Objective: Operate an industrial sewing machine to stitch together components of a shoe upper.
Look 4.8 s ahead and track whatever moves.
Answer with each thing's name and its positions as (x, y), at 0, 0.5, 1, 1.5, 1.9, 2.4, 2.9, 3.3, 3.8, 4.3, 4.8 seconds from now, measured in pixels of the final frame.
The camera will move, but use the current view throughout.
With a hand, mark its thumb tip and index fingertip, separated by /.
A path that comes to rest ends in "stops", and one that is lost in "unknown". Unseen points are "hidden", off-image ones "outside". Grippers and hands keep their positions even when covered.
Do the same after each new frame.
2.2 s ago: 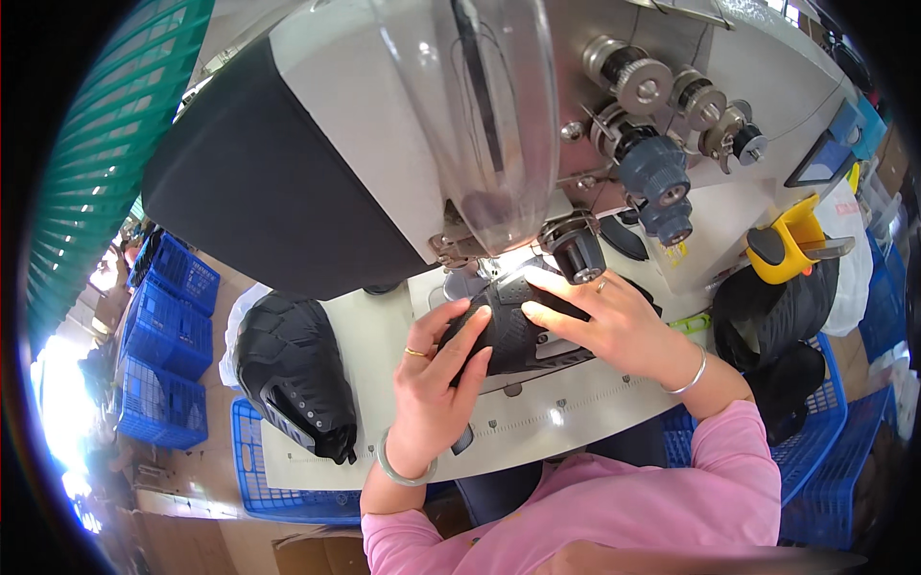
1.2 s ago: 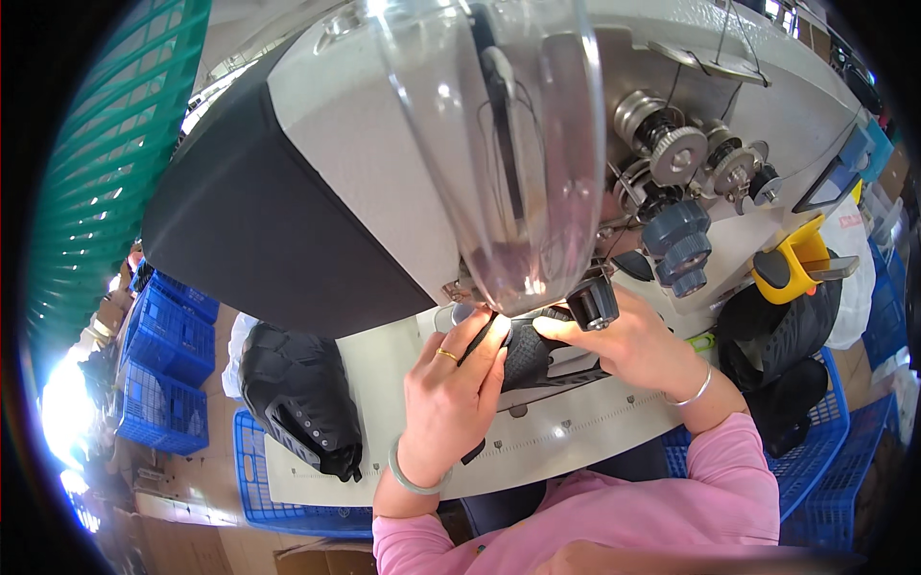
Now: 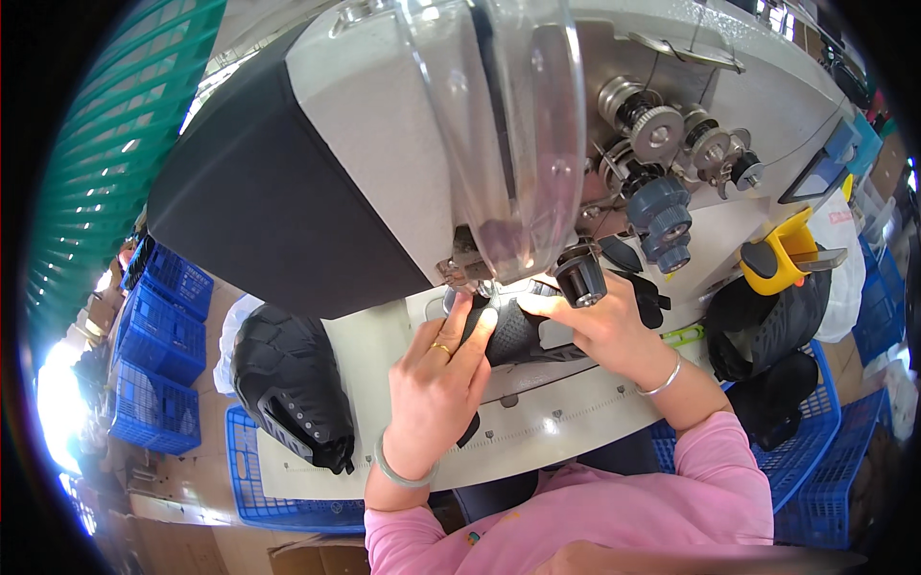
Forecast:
black shoe upper: (547, 323) (559, 295) (559, 309) (547, 319) (543, 311) (535, 301) (535, 305) (525, 299) stops
curved black toe strip: (472, 331) (469, 344) (478, 371) (487, 368) (501, 362) (513, 351) (495, 317) (521, 345) (521, 345) (517, 337) (516, 338)
left hand: (472, 354)/(487, 320) (469, 333)/(480, 304) (480, 337)/(481, 310) (481, 351)/(475, 307) (458, 368)/(487, 324) (469, 357)/(495, 319) (467, 335)/(473, 309) (478, 343)/(489, 316) (478, 348)/(491, 319) (475, 336)/(485, 312) (479, 343)/(486, 318)
right hand: (564, 313)/(534, 305) (535, 345)/(520, 308) (529, 340)/(518, 303) (537, 318)/(529, 292) (547, 314)/(541, 289) (545, 309)/(542, 273) (542, 335)/(518, 324) (546, 357)/(522, 335) (537, 348)/(526, 330) (537, 331)/(520, 316) (548, 333)/(518, 312)

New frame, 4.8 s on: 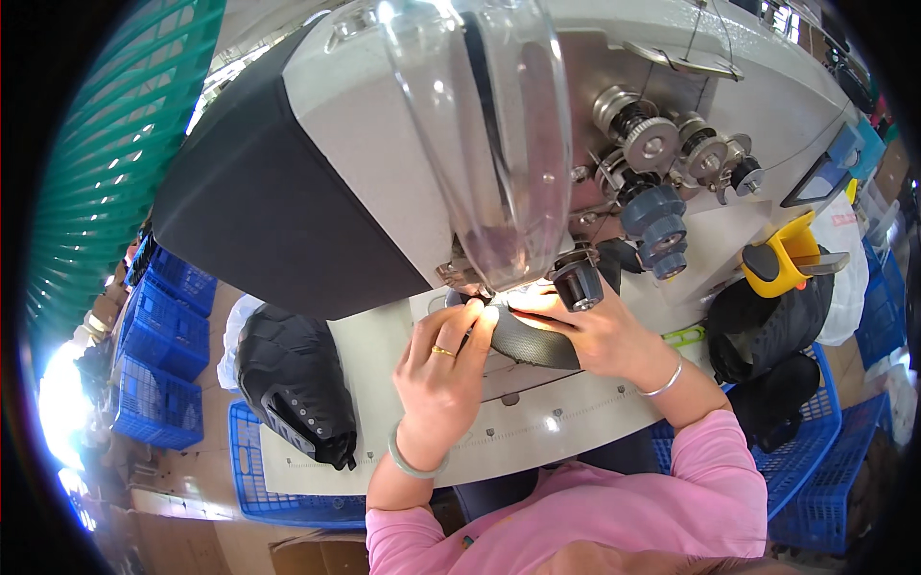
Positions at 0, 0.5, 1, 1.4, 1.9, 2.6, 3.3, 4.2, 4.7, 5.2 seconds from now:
black shoe upper: (532, 295) (608, 269) (611, 267) (608, 274) (597, 276) (608, 279) (609, 276) (596, 287) (606, 279) (607, 276)
curved black toe strip: (518, 338) (517, 336) (519, 332) (513, 335) (491, 289) (514, 329) (512, 325) (493, 293) (505, 332) (507, 328)
left hand: (481, 342)/(489, 317) (474, 334)/(489, 312) (483, 338)/(492, 315) (478, 345)/(492, 312) (475, 314)/(472, 300) (480, 340)/(494, 317) (474, 334)/(489, 307) (482, 309)/(482, 293) (480, 340)/(491, 320) (477, 336)/(491, 314)
right hand: (549, 332)/(520, 312) (538, 340)/(522, 315) (533, 349)/(515, 322) (532, 352)/(516, 328) (505, 348)/(499, 319) (536, 356)/(516, 324) (529, 350)/(515, 322) (503, 351)/(496, 323) (540, 354)/(513, 330) (539, 348)/(516, 322)

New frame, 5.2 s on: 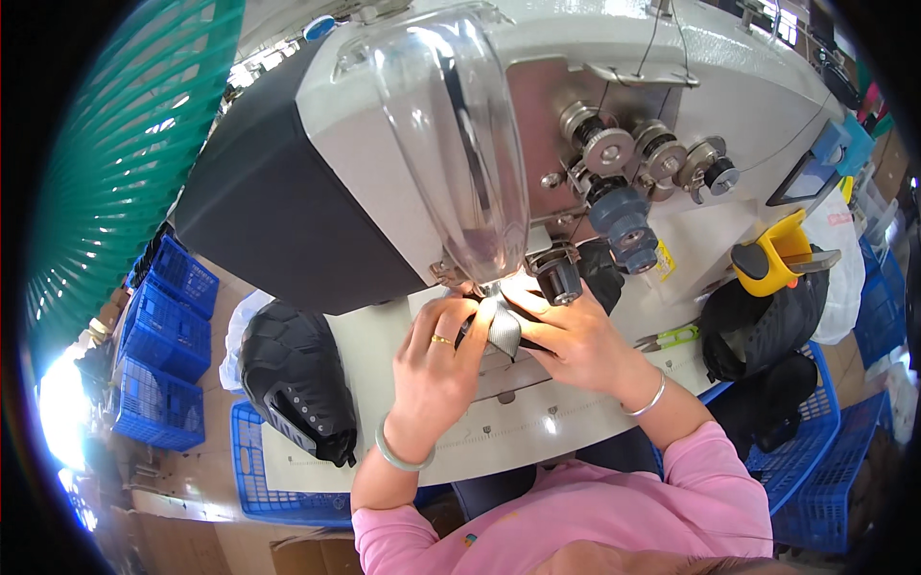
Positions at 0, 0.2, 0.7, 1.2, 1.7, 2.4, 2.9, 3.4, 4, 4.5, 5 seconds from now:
black shoe upper: (597, 277) (600, 280) (599, 278) (600, 278) (590, 284) (594, 279) (592, 281) (591, 291) (584, 293) (580, 293) (577, 298)
curved black toe strip: (501, 328) (493, 317) (498, 327) (498, 325) (494, 316) (496, 320) (492, 316) (492, 315) (489, 311) (485, 300) (484, 295)
left hand: (471, 336)/(485, 314) (467, 331)/(473, 308) (471, 333)/(480, 315) (471, 338)/(481, 316) (468, 323)/(478, 307) (470, 339)/(485, 311) (469, 333)/(484, 311) (469, 336)/(480, 308) (474, 332)/(483, 315) (466, 320)/(478, 304) (465, 310)/(468, 298)
right hand: (533, 348)/(509, 322) (530, 346)/(507, 324) (537, 347)/(508, 322) (537, 348)/(508, 322) (509, 349)/(501, 328) (518, 345)/(510, 317) (530, 349)/(504, 320) (507, 352)/(499, 320) (524, 323)/(512, 288) (512, 322)/(508, 283) (505, 326)/(503, 275)

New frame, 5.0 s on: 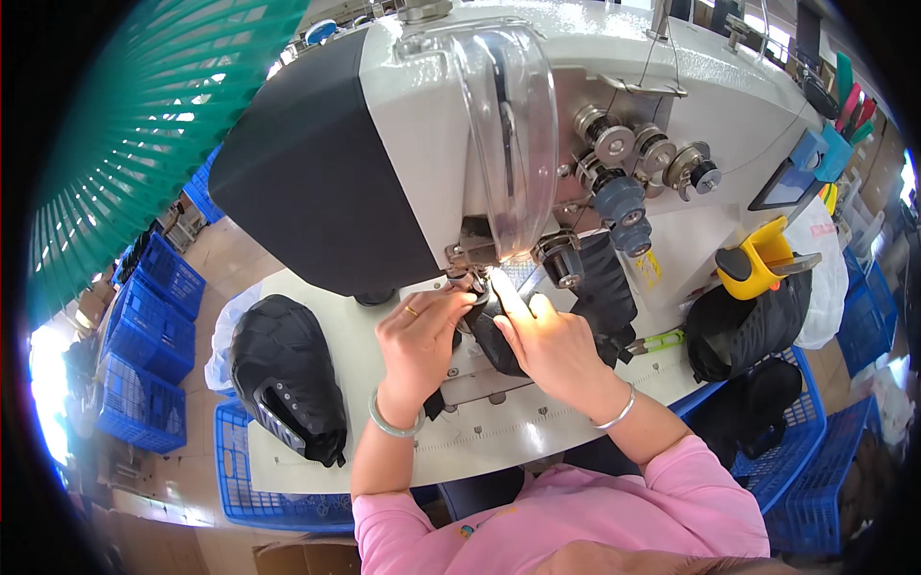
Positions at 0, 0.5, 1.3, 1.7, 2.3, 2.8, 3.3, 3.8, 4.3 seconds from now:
black shoe upper: (568, 299) (568, 303) (562, 293) (550, 309) (525, 307) (491, 295) (466, 287) (452, 289) (469, 331)
curved black toe strip: (479, 295) (481, 295) (482, 292) (480, 294) (469, 289) (463, 295) (453, 288) (446, 291) (461, 314)
left hand: (461, 308)/(465, 296) (458, 317)/(468, 308) (467, 315)/(471, 306) (470, 316)/(472, 303) (467, 316)/(470, 307) (441, 281)/(441, 279) (437, 283)/(436, 286) (436, 279)/(435, 278) (312, 234)/(297, 214)
right hand: (498, 326)/(497, 276) (496, 322)/(498, 276) (505, 306)/(520, 307) (511, 294)/(519, 296) (502, 283)/(486, 263) (524, 323)/(514, 293) (519, 310)/(506, 287) (529, 296)/(515, 279) (533, 279)/(524, 254)

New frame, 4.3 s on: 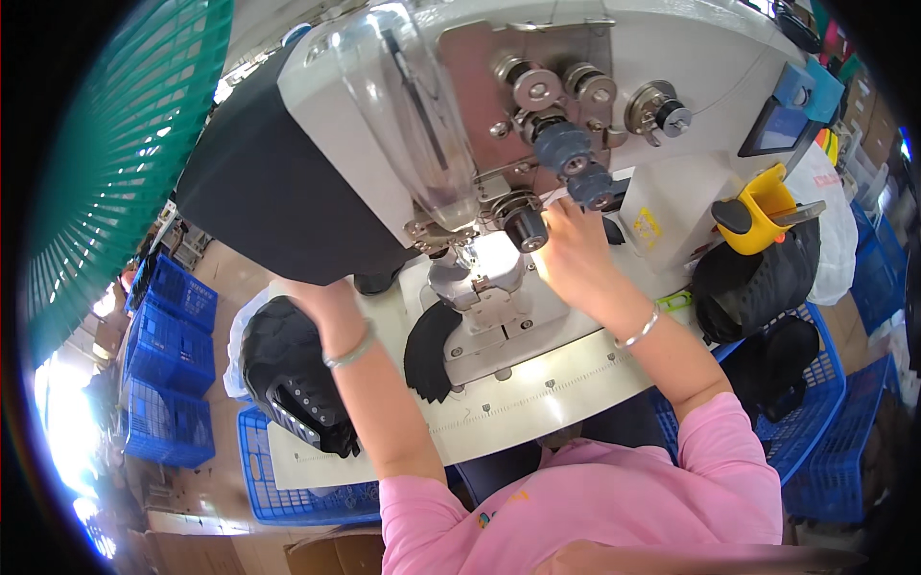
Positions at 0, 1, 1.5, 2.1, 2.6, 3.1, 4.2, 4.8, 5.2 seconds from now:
black shoe upper: (476, 307) (528, 401) (532, 400) (468, 415) (305, 366) (317, 365) (305, 378) stops
curved black toe strip: (463, 288) (503, 339) (497, 338) (396, 364) (288, 299) hidden hidden hidden hidden
black shoe upper: (755, 285) (755, 285) (755, 285) (755, 285) (755, 285) (755, 285) (754, 311) (819, 344) (709, 387)
green thread snips: (672, 302) (672, 302) (672, 302) (672, 302) (672, 302) (672, 302) (672, 302) (678, 289) (682, 281)
left hand: (309, 226)/(292, 208) (484, 347)/(502, 362) (496, 357)/(501, 351) (401, 389)/(391, 365) (249, 352)/(234, 349) (296, 347)/(277, 325) (690, 326)/(685, 305) (698, 282)/(696, 282) (680, 297)/(672, 276)
right hand: (535, 248)/(524, 223) (508, 325)/(516, 354) (499, 318)/(512, 348) (522, 358)/(493, 347) (653, 353)/(651, 339) (744, 326)/(764, 291) (773, 344)/(775, 334) (806, 369)/(814, 343) (735, 362)/(729, 339)

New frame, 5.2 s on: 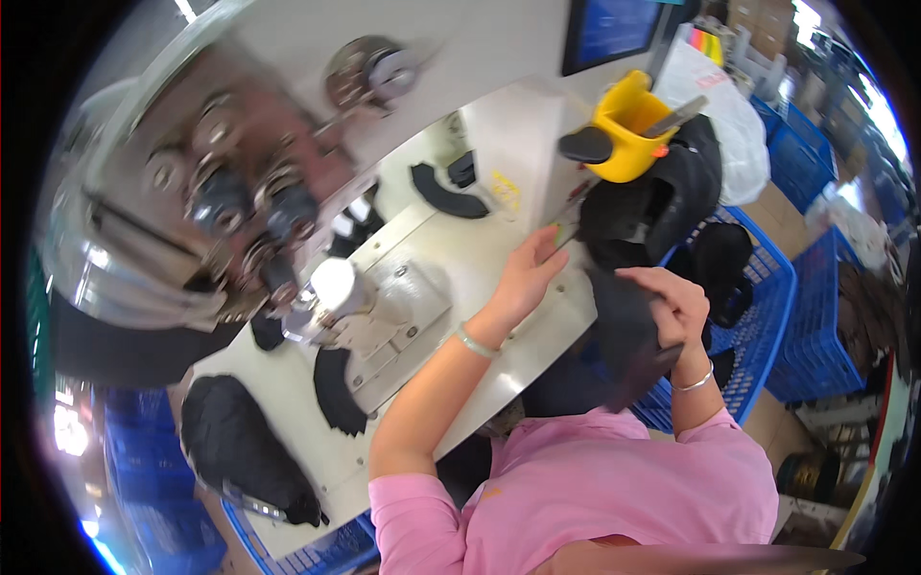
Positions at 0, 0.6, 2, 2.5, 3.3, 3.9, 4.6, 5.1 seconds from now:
black shoe upper: (612, 345) (443, 373) (359, 331) (359, 324) (356, 322) (353, 300) (375, 293) (371, 294)
curved black toe strip: (335, 392) (344, 365) (297, 340) (297, 338) (296, 338) (300, 342) (307, 377) (314, 379)
green thread snips: (558, 233) (518, 249) stops
left hand: (563, 249)/(552, 228) (357, 359)/(328, 329) (337, 355)/(326, 327) (338, 349)/(327, 318) (335, 360)/(327, 328) (339, 352)/(326, 317) (331, 348)/(322, 326) (338, 342)/(323, 317)
right hand: (646, 299)/(628, 279) (466, 344)/(429, 351) (424, 307)/(371, 317) (418, 304)/(374, 305) (413, 306)/(362, 308) (409, 283)/(350, 291) (385, 340)/(357, 291) (384, 333)/(349, 288)

